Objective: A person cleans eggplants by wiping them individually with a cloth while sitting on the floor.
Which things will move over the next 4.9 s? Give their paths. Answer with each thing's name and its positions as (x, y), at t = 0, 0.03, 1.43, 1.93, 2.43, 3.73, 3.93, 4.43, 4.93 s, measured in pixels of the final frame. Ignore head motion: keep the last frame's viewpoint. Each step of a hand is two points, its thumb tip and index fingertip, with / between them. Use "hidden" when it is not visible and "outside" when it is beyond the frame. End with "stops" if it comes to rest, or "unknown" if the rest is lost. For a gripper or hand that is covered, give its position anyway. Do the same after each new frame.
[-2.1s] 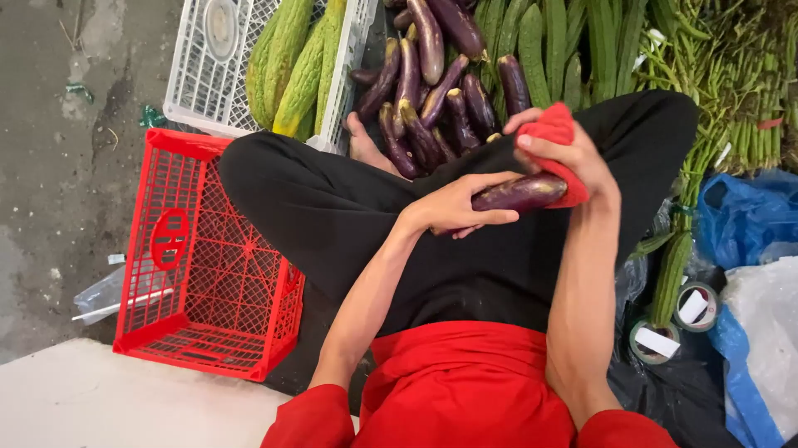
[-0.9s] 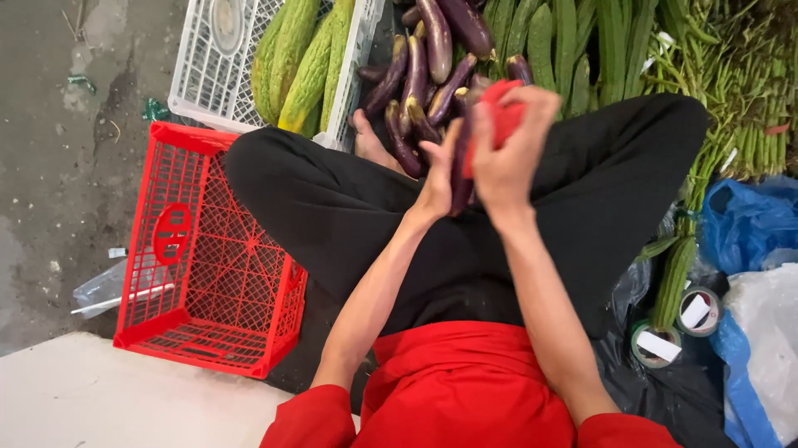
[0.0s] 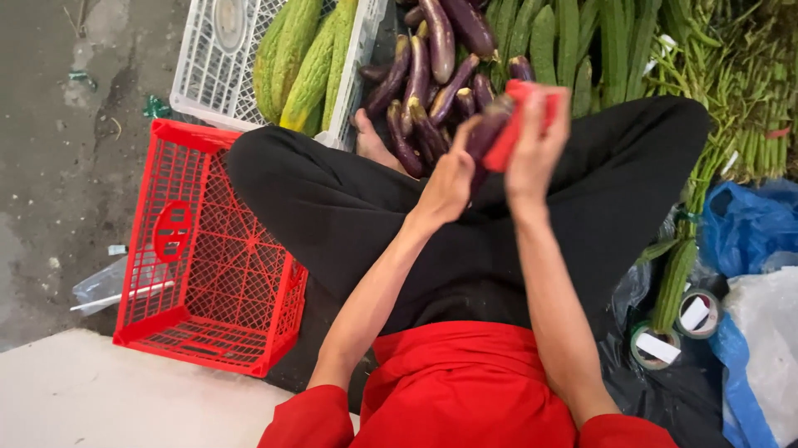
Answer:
purple eggplant: (484, 147) (474, 136) (467, 137) (485, 205) (488, 186) (479, 148) (509, 155) (410, 26) (346, 31)
red cloth: (517, 122) (508, 124) (496, 130) (548, 176) (549, 148) (516, 106) (502, 109) (473, 145) (471, 148)
left hand: (461, 150)/(483, 115) (452, 141)/(476, 107) (469, 164)/(483, 145) (466, 197)/(486, 235) (491, 180)/(515, 184) (458, 143)/(487, 141) (491, 160)/(515, 135) (419, 59)/(399, 3) (371, 47)/(331, 17)
right hand: (523, 91)/(516, 92) (509, 93)/(503, 98) (502, 99)/(499, 74) (569, 168)/(514, 156) (511, 143)/(522, 119) (509, 103)/(522, 81) (496, 118)/(508, 105) (468, 136)/(472, 119) (464, 140)/(468, 123)

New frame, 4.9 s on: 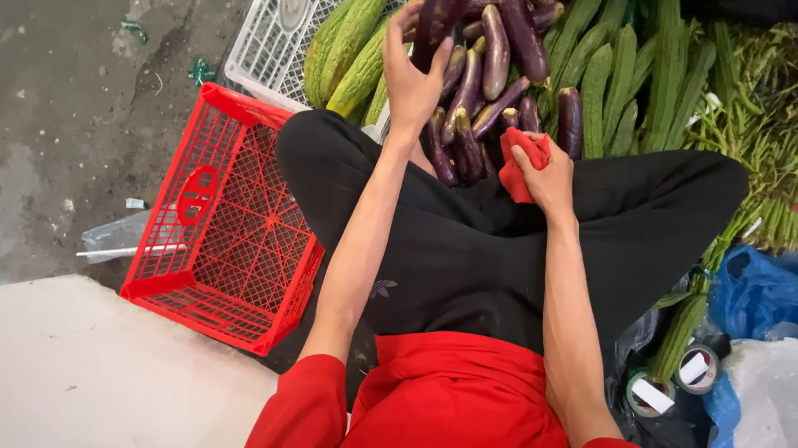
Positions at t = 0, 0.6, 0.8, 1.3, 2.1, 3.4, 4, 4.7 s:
purple eggplant: (436, 22) (377, 48) (364, 44) (366, 53) (394, 49) (385, 68) stops
red cloth: (521, 163) (518, 163) (515, 163) (431, 175) (463, 163) (511, 158) (524, 157) (517, 154)
long purple eggplant: (570, 122) (570, 122) (570, 122) (570, 122) (570, 122) (570, 122) (570, 122) (549, 121)
left hand: (450, 44)/(421, 6) (365, 41)/(346, 44) (365, 38)/(339, 37) (377, 55)/(355, 45) (418, 45)/(372, 43) (479, 105)/(478, 80) (481, 114)/(481, 95) (505, 114)/(501, 76)
right hand: (516, 153)/(523, 137) (513, 153)/(517, 139) (509, 153)/(513, 137) (426, 166)/(426, 150) (464, 147)/(464, 139) (509, 144)/(518, 128) (532, 143)/(557, 135) (534, 142)/(537, 130)

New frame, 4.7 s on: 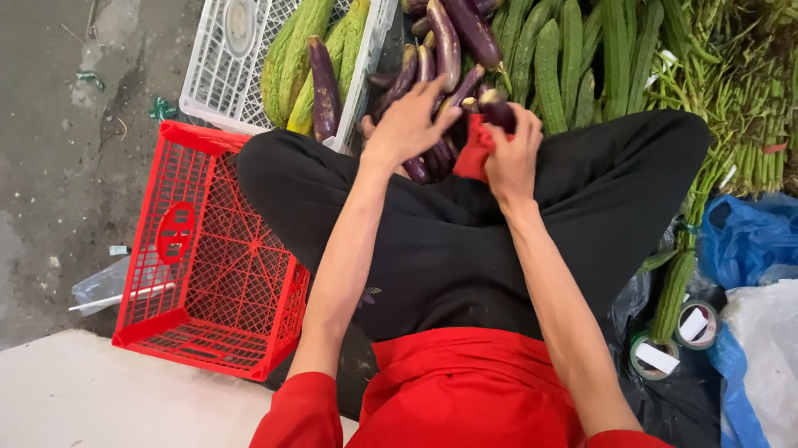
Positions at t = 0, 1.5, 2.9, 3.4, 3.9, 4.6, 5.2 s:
red cloth: (474, 149) (516, 124) (512, 138) (516, 149) (513, 148) (514, 160) (520, 163)
long purple eggplant: (497, 112) (401, 49) (479, 122) (478, 128) (472, 110) (478, 115) (487, 145)
left hand: (452, 112)/(443, 76) (441, 80)/(439, 42) (478, 109)/(485, 106) (510, 142)/(484, 127) (500, 122)/(474, 94) (501, 129)/(480, 106) (506, 159)/(491, 143)
right hand: (488, 135)/(489, 123) (535, 117)/(529, 110) (497, 124)/(507, 122) (566, 114)/(520, 122) (539, 117)/(524, 119) (557, 109)/(526, 140) (574, 125)/(528, 120)

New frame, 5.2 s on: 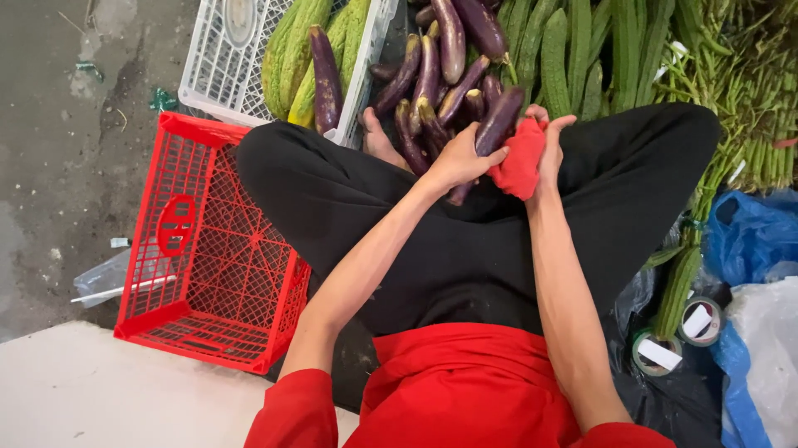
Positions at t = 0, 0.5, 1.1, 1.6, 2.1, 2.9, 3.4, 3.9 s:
red cloth: (520, 158) (512, 144) stops
long purple eggplant: (487, 139) (478, 129) (473, 125) (477, 121) (476, 125) (483, 138) (481, 140) (477, 130)
left hand: (506, 154)/(491, 137) (498, 133)/(485, 129) (495, 131)/(480, 126) (512, 131)/(487, 121) (508, 144)/(485, 126) (514, 161)/(490, 139) (516, 163)/(492, 142) (508, 157)/(487, 129)
right hand: (576, 119)/(528, 114) (562, 107)/(513, 117) (542, 110)/(498, 118) (544, 112)/(505, 124) (528, 120)/(507, 107) (559, 106)/(520, 111) (551, 102)/(518, 111) (547, 101)/(510, 126)

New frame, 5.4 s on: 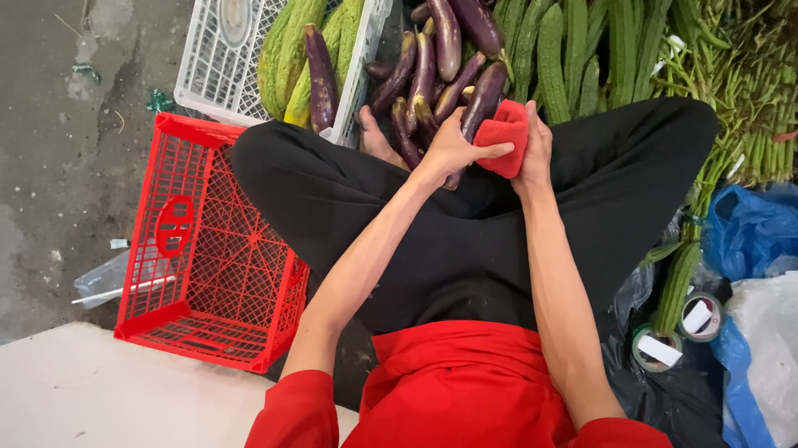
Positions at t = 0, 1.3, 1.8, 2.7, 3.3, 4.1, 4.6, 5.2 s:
red cloth: (503, 138) (508, 141) (500, 140) (499, 142) (522, 137) (448, 186) (495, 116) (447, 194)
long purple eggplant: (475, 121) (476, 125) (473, 125) (470, 120) (481, 122) (488, 119) (472, 150) (440, 128)
left hand: (511, 145)/(484, 116) (503, 139)/(480, 120) (498, 138)/(478, 120) (498, 146)/(467, 118) (486, 101)/(484, 93) (471, 100)/(480, 98) (461, 119)/(480, 143) (416, 106)/(446, 135)
right hand: (533, 97)/(509, 124) (553, 99)/(510, 120) (538, 100)/(503, 119) (530, 100)/(493, 119) (583, 110)/(524, 94) (414, 185)/(440, 170) (471, 104)/(496, 102) (417, 199)/(445, 175)

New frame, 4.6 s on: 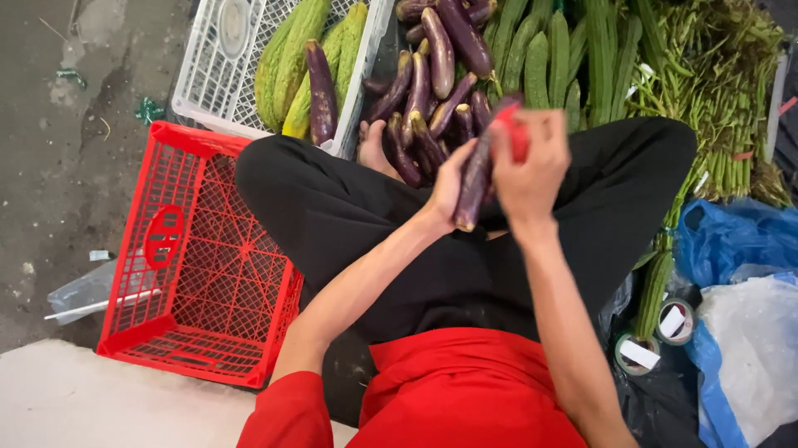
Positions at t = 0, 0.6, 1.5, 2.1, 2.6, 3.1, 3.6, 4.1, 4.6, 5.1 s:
red cloth: (511, 134) (460, 207) (516, 230) (527, 62) (482, 95) (434, 158) (452, 150) (461, 180) (465, 198) (458, 200)
long purple eggplant: (481, 165) (452, 143) (496, 160) (471, 97) (457, 123) (433, 102) (444, 107) (459, 120) (465, 127) (468, 124)
left hand: (472, 136)/(488, 158) (429, 122)/(457, 150) (483, 131)/(501, 169) (450, 55)/(488, 88) (446, 99)/(469, 116) (414, 98)/(432, 90) (426, 96)/(448, 96) (443, 98)/(445, 92) (447, 104)/(468, 112) (446, 87)/(480, 123)
right hand: (489, 122)/(511, 121) (431, 211)/(459, 189) (477, 255)/(497, 217) (522, 40)/(530, 12) (477, 108)/(467, 75) (446, 180)/(412, 176) (478, 167)/(453, 129) (478, 198)/(457, 167) (483, 220)/(460, 188) (456, 203)/(451, 173)

